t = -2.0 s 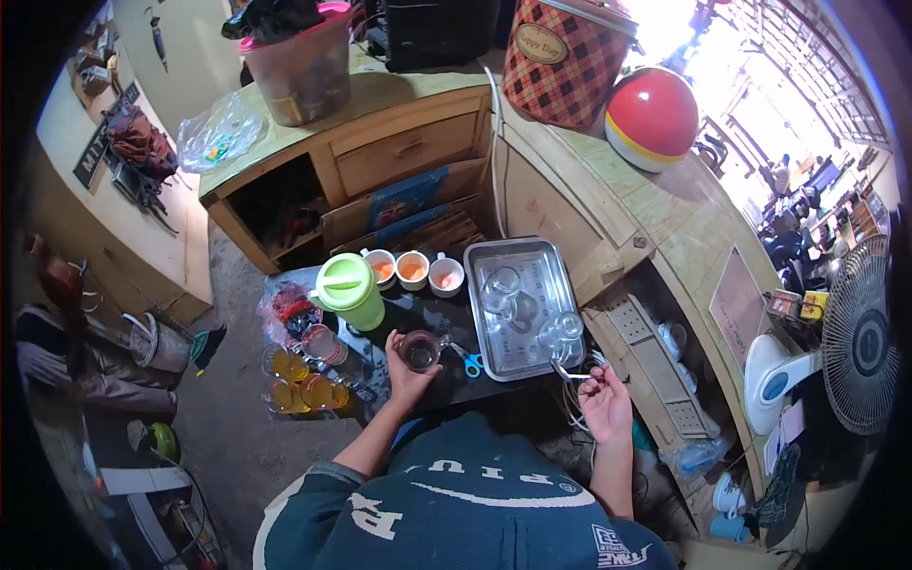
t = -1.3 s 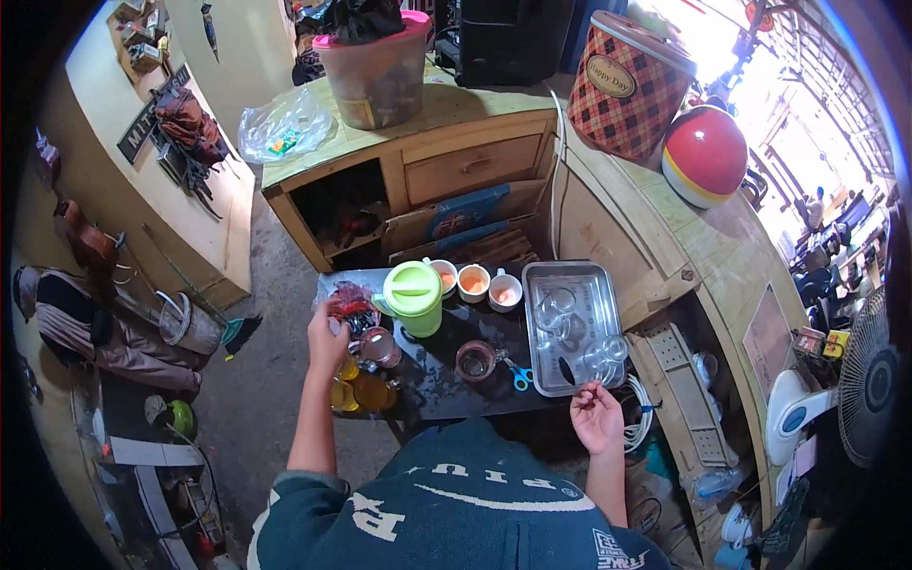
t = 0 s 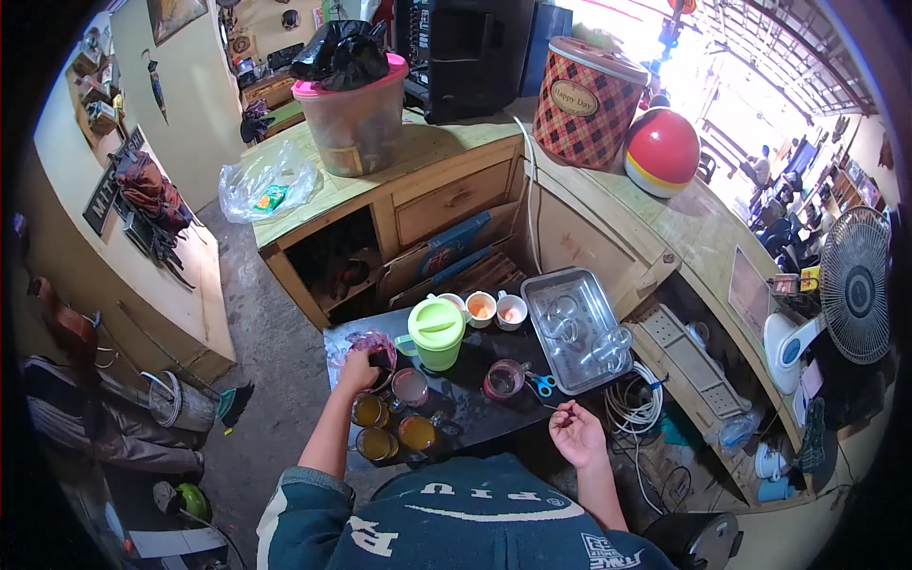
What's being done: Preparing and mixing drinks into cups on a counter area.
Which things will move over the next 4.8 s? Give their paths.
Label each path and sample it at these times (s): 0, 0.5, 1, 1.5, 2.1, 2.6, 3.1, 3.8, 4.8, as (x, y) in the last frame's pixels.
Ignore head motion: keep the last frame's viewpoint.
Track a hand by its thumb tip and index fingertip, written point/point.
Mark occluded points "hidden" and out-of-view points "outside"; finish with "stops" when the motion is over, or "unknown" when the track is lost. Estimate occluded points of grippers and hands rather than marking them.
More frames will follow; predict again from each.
metal spoon: (549, 403) (549, 393) (517, 368) (516, 369) (513, 363) (518, 360) (516, 360) (521, 365) (519, 373)
plastic pouch of dark syrup: (379, 361) (387, 344) (421, 371) (461, 375) (458, 366) (459, 363) (465, 380) (467, 384) (458, 373)
left hand: (378, 367)/(379, 352) (375, 342)/(381, 327) (401, 363)/(430, 353) (444, 363)/(466, 361) (442, 355)/(465, 351) (443, 355)/(467, 352) (450, 369)/(473, 371) (452, 377)/(473, 374) (442, 368)/(464, 362)
right hand: (575, 402)/(573, 405) (576, 396)/(571, 398) (550, 384)/(546, 385) (544, 386)/(542, 388) (543, 382)/(539, 383) (546, 380)/(543, 378) (544, 380)/(540, 379) (545, 385)/(540, 383) (546, 389)/(545, 393)

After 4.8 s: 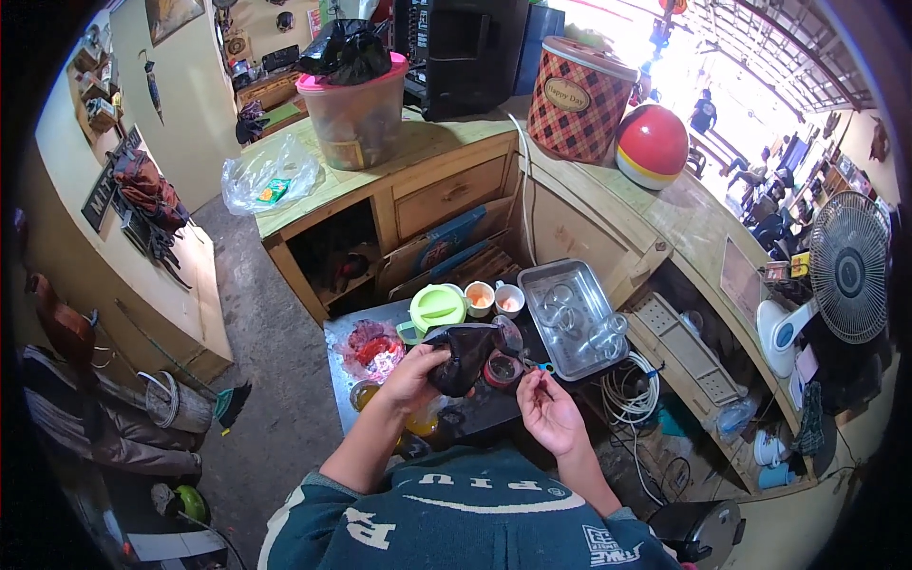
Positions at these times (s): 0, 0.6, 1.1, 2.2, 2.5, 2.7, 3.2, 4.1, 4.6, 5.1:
glass mug with red band: (502, 369) (502, 369) (502, 369) (502, 369) (502, 369) (492, 371) (556, 358) (552, 339) (561, 336) (563, 336)
metal spoon: (520, 353) (515, 348) (520, 349) (593, 378) (605, 373) (627, 365) (643, 343) (594, 321) (615, 284) (607, 264)
plastic pouch of dark syrup: (460, 356) (472, 366) (465, 366) (391, 350) stops
left hand: (446, 347)/(467, 343) (464, 357)/(477, 343) (458, 358)/(469, 342) (416, 360)/(401, 337) (504, 400)/(470, 361) (509, 389)/(464, 356) (561, 366)/(550, 332) (558, 358)/(538, 306) (565, 372)/(551, 301) (510, 361)/(596, 324)
right hand: (546, 369)/(546, 372) (548, 367)/(545, 367) (551, 366)/(547, 367) (614, 393)/(611, 393) (627, 387)/(625, 386) (649, 379)/(647, 379) (658, 329)/(647, 341) (597, 331)/(597, 320) (617, 296)/(613, 284) (624, 272)/(614, 258)

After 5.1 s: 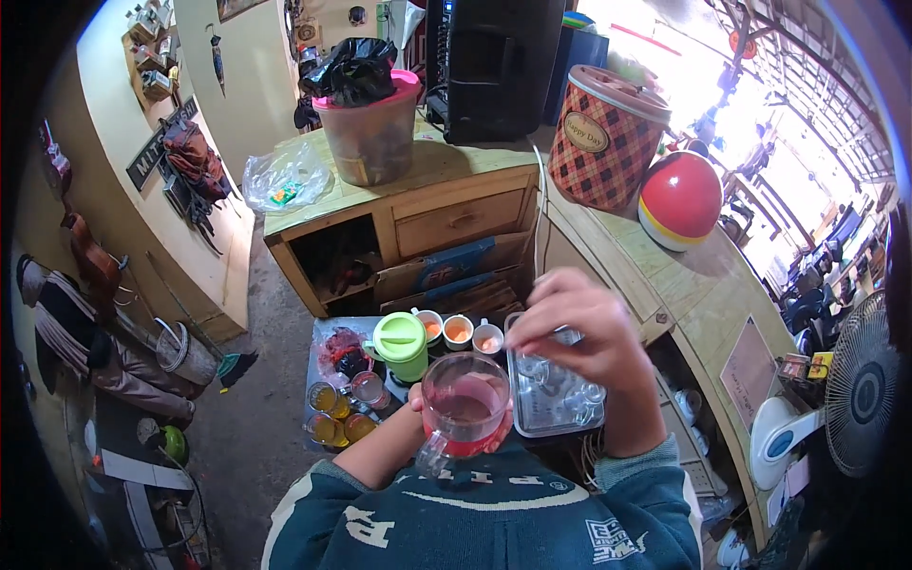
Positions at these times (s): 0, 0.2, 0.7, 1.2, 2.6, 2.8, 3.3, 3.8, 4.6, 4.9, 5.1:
glass mug with red band: (465, 405) (472, 413) (468, 393) (490, 395) (513, 345) (518, 350) (497, 375) (475, 406) (503, 387) (506, 377) (499, 373)
metal spoon: (502, 351) (467, 392) (485, 372) (518, 367) (546, 373) (566, 364) (555, 333) (500, 351) (568, 368) (559, 417) (552, 413)
left hand: (404, 410)/(510, 401) (417, 406)/(504, 392) (406, 383)/(511, 404) (437, 409)/(511, 371) (506, 355)/(506, 326) (508, 358)/(510, 325) (481, 417)/(505, 339) (416, 412)/(515, 368) (492, 429)/(510, 343) (514, 401)/(492, 338) (509, 384)/(480, 346)
right hand: (523, 364)/(513, 346) (504, 381)/(492, 364) (516, 364)/(508, 356) (547, 358)/(534, 352) (552, 376)/(548, 379) (559, 373)/(561, 370) (560, 334)/(552, 327) (512, 352)/(496, 343) (577, 363)/(570, 343) (568, 428)/(556, 409) (575, 448)/(555, 421)

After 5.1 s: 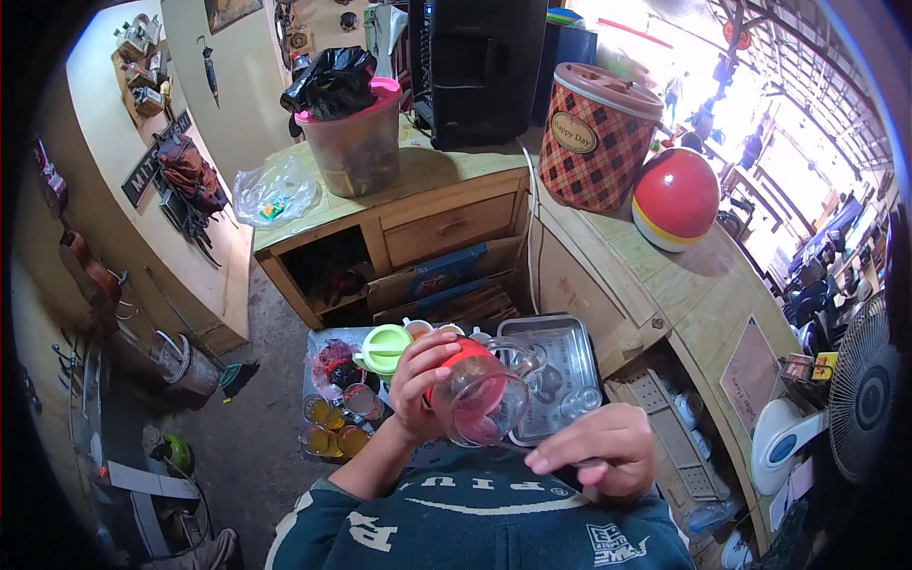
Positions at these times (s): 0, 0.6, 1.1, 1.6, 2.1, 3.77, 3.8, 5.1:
glass mug with red band: (473, 393) (469, 393) (435, 389) (442, 390) (453, 370) (484, 423) (487, 426) (496, 420)
metal spoon: (522, 437) (498, 426) (452, 432) (469, 427) (510, 377) (522, 413) (513, 417) (528, 430)
left hand: (488, 402)/(451, 367) (474, 403)/(435, 392) (471, 391)/(394, 393) (468, 393)/(399, 390) (467, 419)/(441, 331) (459, 467)/(499, 381) (465, 467)/(499, 379) (502, 445)/(488, 396)
right hand: (545, 473)/(524, 446) (513, 482)/(511, 454) (517, 463)/(485, 446) (515, 455)/(493, 444) (569, 394)/(550, 396) (551, 416)/(551, 405) (539, 418)/(539, 408) (567, 422)/(549, 416)

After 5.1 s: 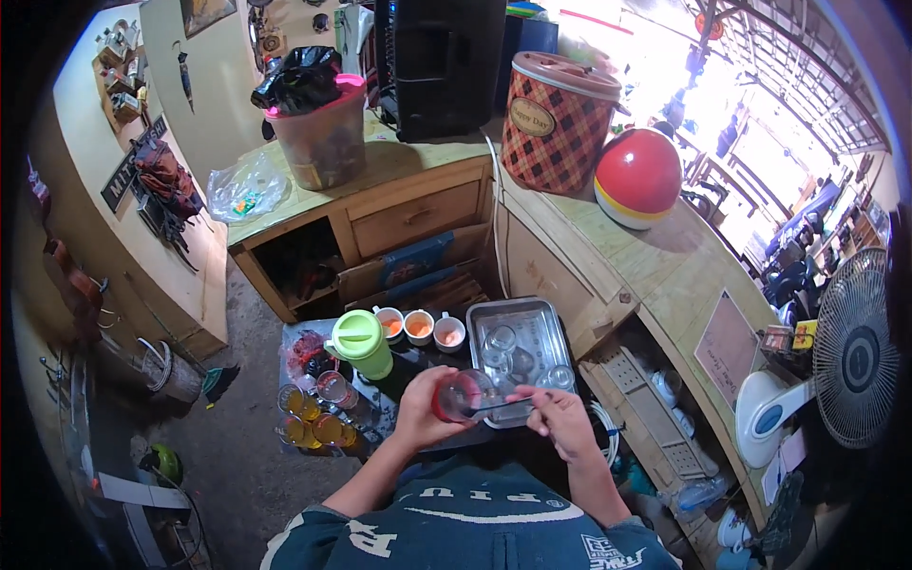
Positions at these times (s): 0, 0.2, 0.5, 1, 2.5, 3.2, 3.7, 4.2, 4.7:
glass mug with red band: (463, 396) (445, 404) (433, 403) stops
metal spoon: (496, 405) (525, 403) (550, 412) (518, 427) (483, 426) (488, 425) (466, 407) (466, 393) (464, 395)
plastic pouch of dark syrup: (319, 363) (319, 363) (319, 363) (319, 363) (325, 369) (306, 338) (348, 328) (402, 363) (405, 362)
left hand: (472, 423)/(454, 373) (455, 423)/(434, 384) (441, 425)/(422, 384) (436, 429)/(437, 391) (318, 379)/(322, 359) (301, 353)/(302, 332) (354, 350)/(351, 314) (406, 389)/(402, 338) (407, 380)/(399, 339)
right hand: (535, 395)/(516, 390) (575, 403)/(557, 398) (590, 426)/(581, 418) (550, 451)/(542, 441) (513, 454)/(506, 444) (516, 452)/(510, 442) (504, 435)/(494, 424) (513, 428)/(501, 412) (509, 428)/(495, 412)

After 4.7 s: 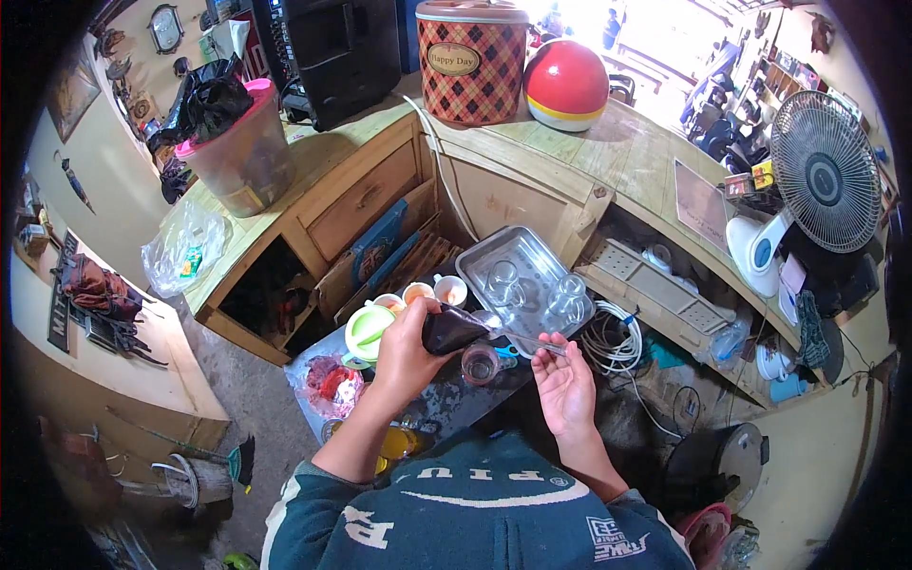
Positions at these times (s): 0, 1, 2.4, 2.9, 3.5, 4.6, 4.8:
glass mug with red band: (480, 365) (480, 365) (480, 365) (480, 365) (480, 365) (544, 349) (545, 345)
metal spoon: (519, 335) (518, 335) (533, 337) (524, 340) (574, 343) stops
plastic pouch of dark syrup: (452, 331) (448, 335) (307, 361) (333, 389) (344, 395) stops
left hand: (459, 348)/(436, 311) (449, 348)/(427, 316) (313, 371)/(291, 356) (331, 392)/(319, 374) (474, 397)/(448, 360) (542, 361)/(526, 323) (549, 360)/(527, 320)
right hand: (576, 343)/(554, 336) (576, 342)/(553, 334) (586, 345)/(571, 339) (579, 349)/(564, 343) (618, 354)/(605, 348) (603, 325)/(590, 325) (587, 326)/(574, 330)

